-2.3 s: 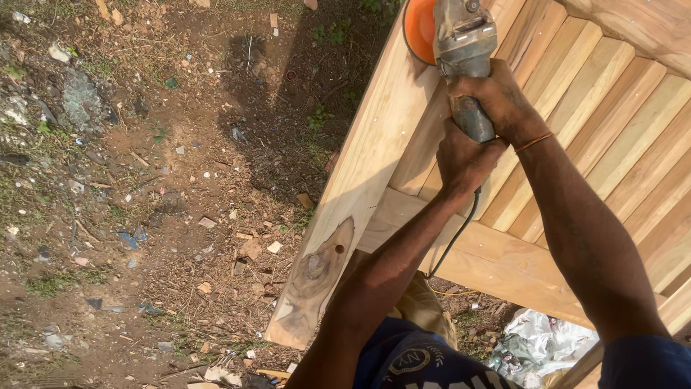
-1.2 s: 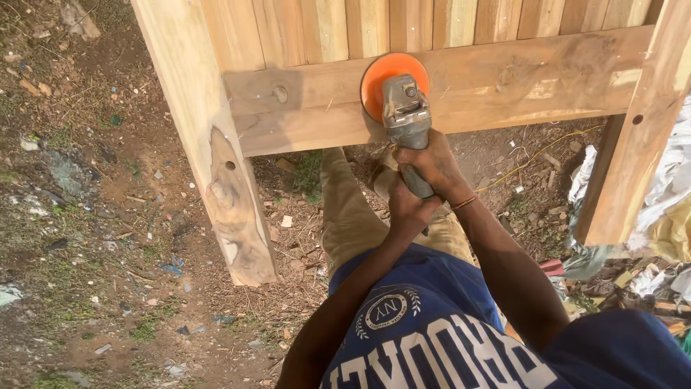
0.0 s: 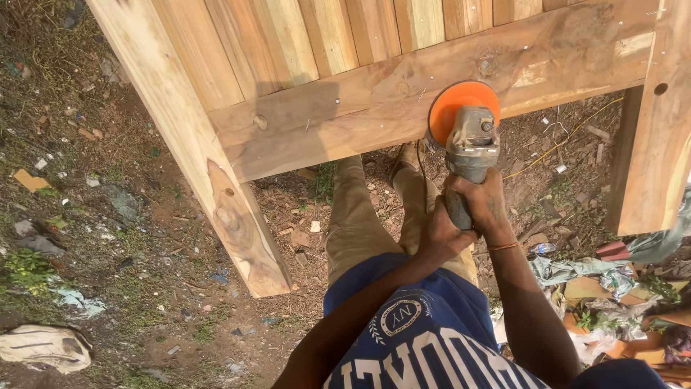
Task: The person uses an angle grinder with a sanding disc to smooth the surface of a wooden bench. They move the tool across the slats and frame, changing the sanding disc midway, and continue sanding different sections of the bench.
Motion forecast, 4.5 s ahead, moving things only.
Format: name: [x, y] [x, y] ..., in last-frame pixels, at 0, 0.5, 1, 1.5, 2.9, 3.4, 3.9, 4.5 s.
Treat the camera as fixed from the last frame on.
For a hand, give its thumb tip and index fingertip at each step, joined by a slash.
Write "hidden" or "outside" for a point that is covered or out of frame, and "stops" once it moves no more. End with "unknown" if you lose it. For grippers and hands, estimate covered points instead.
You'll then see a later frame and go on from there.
grey angle grinder with orange sanding disc: [472, 143] [386, 184] [562, 133] [555, 132] [603, 155] [665, 186] [594, 176] [571, 122]
left hand: [480, 233]/[457, 198] [450, 248]/[425, 223] [564, 232]/[530, 196] [562, 230]/[529, 197] [536, 238]/[518, 197] [628, 280]/[602, 240] [612, 262]/[566, 231] [607, 211]/[556, 178]
right hand: [451, 180]/[450, 172] [387, 223]/[390, 192] [548, 174]/[542, 168] [545, 174]/[542, 165] [568, 185]/[565, 162] [684, 234]/[637, 206] [584, 212]/[582, 211] [559, 158]/[562, 152]

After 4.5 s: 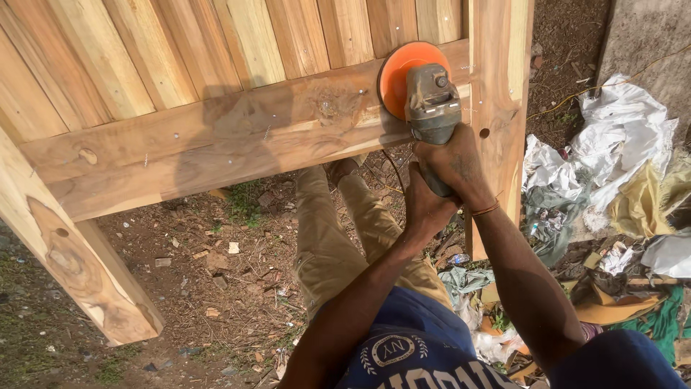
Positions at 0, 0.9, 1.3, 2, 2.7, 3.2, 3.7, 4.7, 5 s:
grey angle grinder with orange sanding disc: [431, 108] [462, 112] [453, 90] [427, 120] [400, 143] [398, 132] [402, 129] [377, 145] [309, 133]
left hand: [469, 193]/[429, 163] [463, 206]/[430, 155] [469, 188]/[431, 134] [445, 214]/[413, 167] [424, 227]/[390, 183] [428, 224]/[393, 180] [428, 213]/[396, 164] [406, 218]/[375, 176] [353, 206]/[332, 172]
right hand: [419, 144]/[426, 138] [435, 152]/[433, 142] [433, 133]/[433, 122] [404, 157]/[409, 151] [374, 176]/[377, 166] [380, 176]/[384, 169] [386, 169]/[394, 158] [360, 179]/[364, 168] [297, 172]/[307, 156]

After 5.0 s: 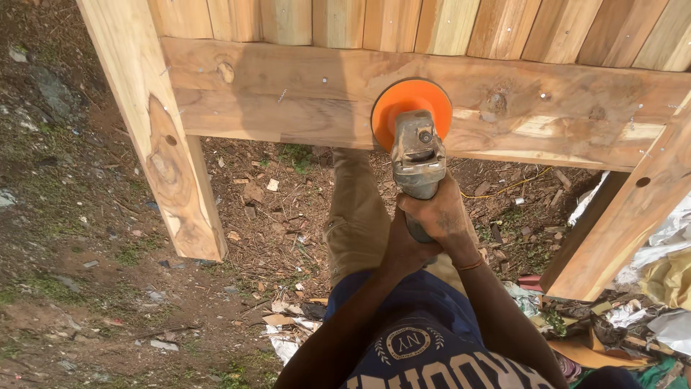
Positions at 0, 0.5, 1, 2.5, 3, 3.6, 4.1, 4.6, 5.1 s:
grey angle grinder with orange sanding disc: [417, 156] [437, 177] [399, 168] [434, 107] [456, 120] [415, 148] [418, 178] [439, 119] [384, 132]
left hand: [453, 246]/[427, 198] [447, 249]/[418, 190] [443, 252]/[421, 203] [446, 211]/[421, 158] [442, 218]/[424, 160] [429, 237]/[401, 186] [426, 262]/[407, 212] [435, 221]/[413, 168] [405, 224]/[382, 174]
right hand: [402, 201]/[410, 181] [408, 201]/[417, 186] [387, 208]/[409, 174] [410, 151]/[419, 141] [417, 154]/[421, 143] [386, 187]/[392, 178] [393, 207]/[398, 198] [407, 161]/[410, 153] [365, 172]/[373, 155]

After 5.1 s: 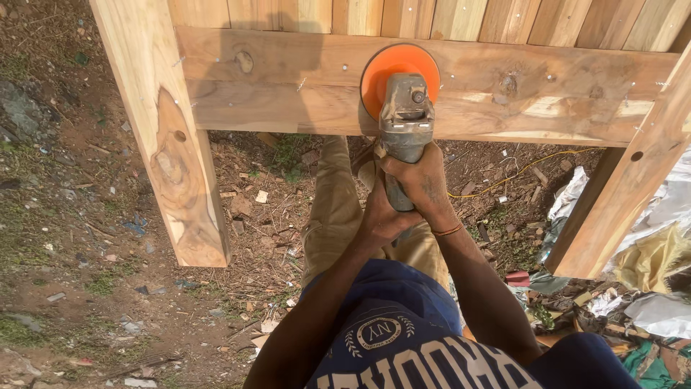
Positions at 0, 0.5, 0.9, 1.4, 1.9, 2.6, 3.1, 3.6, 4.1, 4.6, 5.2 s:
grey angle grinder with orange sanding disc: [405, 120] [374, 134] [363, 138] [381, 122] [373, 141] [442, 118] [386, 110] [407, 136] [408, 124] [390, 125] [391, 124]
left hand: [426, 213]/[401, 164] [412, 213]/[387, 171] [402, 222]/[371, 181] [413, 218]/[383, 174] [418, 226]/[388, 185] [461, 214]/[438, 161] [418, 202]/[397, 160] [439, 224]/[416, 182] [434, 209]/[420, 165] [421, 212]/[411, 167] [425, 208]/[407, 170]
right hand: [387, 159]/[394, 143] [367, 171]/[375, 149] [358, 182]/[370, 146] [369, 173]/[377, 147] [371, 189]/[383, 149] [426, 162]/[427, 146] [377, 157]/[387, 127] [397, 178]/[403, 153] [398, 163]/[405, 145] [386, 161]/[394, 146] [386, 162]/[392, 147]

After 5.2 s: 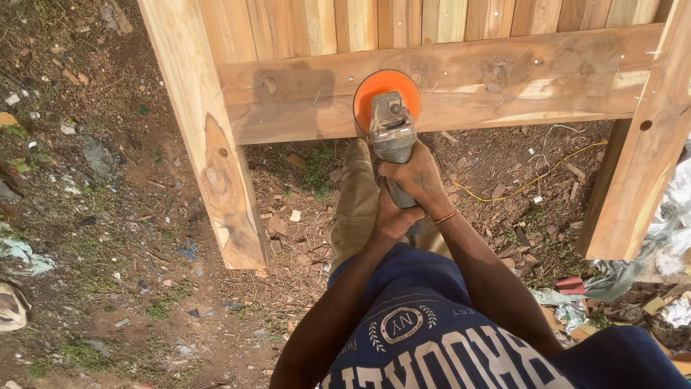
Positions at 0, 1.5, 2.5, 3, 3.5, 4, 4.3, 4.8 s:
grey angle grinder with orange sanding disc: [391, 129] [516, 160] [525, 139] [465, 147] [462, 147] [505, 162] [507, 131] [472, 108]
left hand: [428, 209]/[410, 173] [520, 240]/[502, 201] [514, 221]/[498, 177] [482, 227]/[464, 189] [480, 228]/[462, 191] [500, 241]/[479, 193] [496, 216]/[475, 170] [479, 195]/[454, 156]
right hand: [385, 165]/[393, 151] [502, 192]/[501, 186] [510, 170]/[505, 165] [450, 183]/[455, 165] [452, 181]/[459, 168] [481, 185]/[484, 182] [482, 160]/[484, 160] [456, 139]/[460, 133]

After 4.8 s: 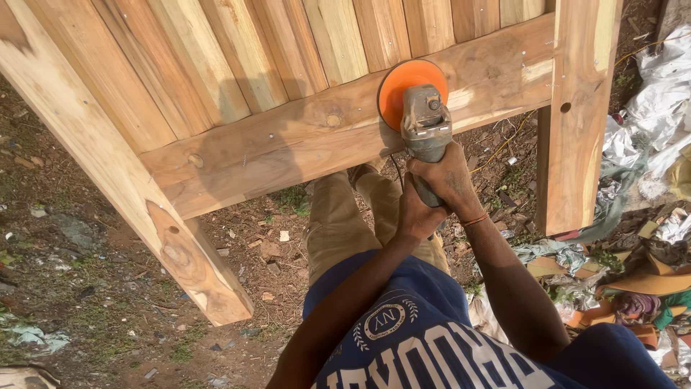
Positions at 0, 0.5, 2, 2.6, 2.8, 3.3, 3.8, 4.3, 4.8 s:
grey angle grinder with orange sanding disc: [424, 126] [420, 140] [454, 128] [439, 128] [467, 132] [447, 121] [457, 92] [452, 104] [435, 81]
left hand: [453, 206]/[422, 172] [451, 214]/[423, 177] [454, 216]/[428, 173] [454, 214]/[423, 170] [456, 216]/[428, 169] [459, 206]/[425, 161] [462, 197]/[433, 155] [464, 198]/[433, 154] [461, 177]/[422, 136]
right hand: [412, 164]/[419, 153] [409, 175]/[416, 162] [432, 156]/[434, 150] [423, 161]/[429, 158] [435, 156]/[436, 150] [426, 153]/[431, 149] [434, 141]/[439, 134] [429, 145]/[435, 135] [418, 123]/[424, 114]

